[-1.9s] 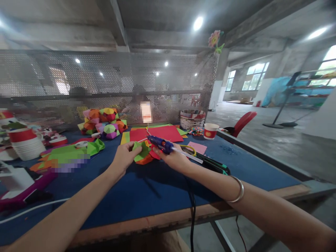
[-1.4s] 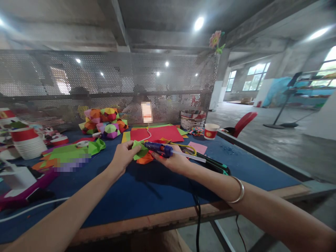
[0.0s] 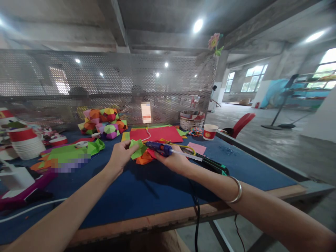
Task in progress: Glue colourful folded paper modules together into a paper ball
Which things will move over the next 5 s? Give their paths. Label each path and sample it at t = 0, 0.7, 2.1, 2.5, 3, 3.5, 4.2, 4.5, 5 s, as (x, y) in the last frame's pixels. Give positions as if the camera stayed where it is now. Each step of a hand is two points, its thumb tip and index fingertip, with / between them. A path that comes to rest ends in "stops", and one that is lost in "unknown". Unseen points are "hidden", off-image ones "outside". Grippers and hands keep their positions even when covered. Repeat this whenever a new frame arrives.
blue hot glue gun: (162, 148) (164, 142) (159, 146) (162, 144) (161, 145) (163, 143) (163, 143) (168, 138) (167, 139)
left hand: (144, 145)/(139, 147) (156, 156)/(153, 157) (153, 161)/(152, 161) (150, 156)/(147, 160) (150, 157)/(146, 162) (149, 151)/(144, 156) (151, 150)/(148, 150) (134, 139)/(132, 141) (144, 147)/(143, 148)
right hand: (153, 153)/(155, 155) (149, 153)/(157, 151) (152, 155)/(155, 154) (151, 154)/(155, 154) (155, 157)/(155, 155) (149, 150)/(155, 150) (152, 153)/(154, 150) (156, 143)/(157, 136) (156, 143)/(156, 138)

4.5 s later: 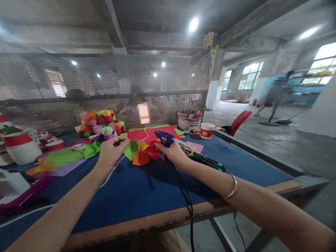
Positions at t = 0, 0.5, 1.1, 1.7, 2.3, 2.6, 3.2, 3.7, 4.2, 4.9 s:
left hand: (131, 140)/(129, 142) (141, 148)/(140, 149) (140, 149)/(140, 147) (135, 145)/(132, 150) (138, 144)/(135, 153) (143, 151)/(141, 156) (146, 152)/(138, 155) stops
right hand: (153, 143)/(154, 136) (153, 143)/(153, 139) (153, 145)/(153, 143) (153, 145)/(154, 142) (151, 145)/(156, 145) (150, 145)/(157, 146) (149, 146)/(156, 148) (149, 146)/(156, 149) (148, 148)/(154, 148) (147, 149)/(153, 151)

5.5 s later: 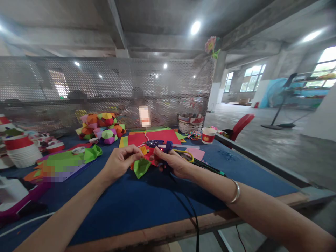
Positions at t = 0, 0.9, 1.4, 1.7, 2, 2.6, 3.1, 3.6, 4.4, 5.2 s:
blue hot glue gun: (162, 146) (158, 152) (157, 153) (157, 154) (157, 154) (161, 148) (167, 142) (167, 142) (166, 142) (169, 140)
red, orange and green paper module cluster: (144, 160) (144, 160) (144, 160) (144, 160) (144, 160) (144, 160) (144, 160) (152, 158) (154, 157) (154, 157)
green folded paper module: (93, 153) (93, 153) (93, 153) (93, 153) (93, 153) (93, 153) (93, 153) (93, 153) hidden (141, 167)
left hand: (143, 155)/(141, 160) (151, 162)/(152, 169) (147, 162)/(146, 171) (148, 163)/(144, 173) (148, 163)/(144, 173) (144, 156)/(137, 167) (138, 165)/(132, 159) (145, 157)/(143, 155) unknown
right hand: (150, 148)/(152, 154) (149, 156)/(148, 166) (146, 158)/(148, 166) (146, 159)/(147, 165) (145, 159)/(145, 165) (150, 150)/(152, 159) (155, 141)/(158, 152) (154, 142)/(157, 152) (154, 143)/(157, 153) (157, 141)/(159, 149)

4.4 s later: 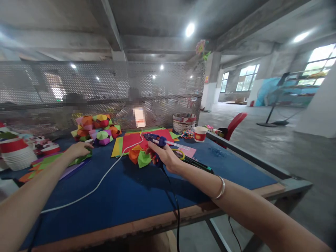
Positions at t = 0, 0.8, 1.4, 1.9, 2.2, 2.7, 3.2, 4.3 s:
blue hot glue gun: (156, 140) (160, 138) (153, 147) (156, 146) (153, 147) stops
green folded paper module: hidden (132, 164) (135, 163) (133, 159) (133, 158) (136, 158) (135, 159) (133, 162)
right hand: (144, 141)/(148, 151) (148, 139)/(150, 147) (141, 162)/(147, 155) (144, 156)/(148, 155) (137, 157)/(141, 155) (137, 158)/(143, 153) (138, 155)/(143, 153) (139, 158)/(142, 154)

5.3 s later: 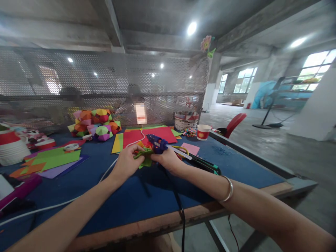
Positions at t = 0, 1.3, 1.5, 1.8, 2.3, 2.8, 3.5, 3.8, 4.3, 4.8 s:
left hand: (143, 157)/(144, 154) (144, 158)/(146, 151) (144, 158)/(147, 156) (143, 153)/(142, 155) (149, 154)/(147, 154) (153, 152)/(147, 153) (149, 151)/(148, 151) (152, 153)/(147, 152) (148, 152)/(145, 153) (145, 154)/(145, 157)
right hand: (149, 157)/(153, 155) (149, 155)/(152, 153) (150, 155)/(152, 152) (146, 153)/(149, 146) (150, 153)/(153, 147) (151, 150)/(153, 145) (151, 151)/(151, 148) (151, 152)/(152, 148) (147, 153)/(151, 149) (147, 152)/(154, 149)

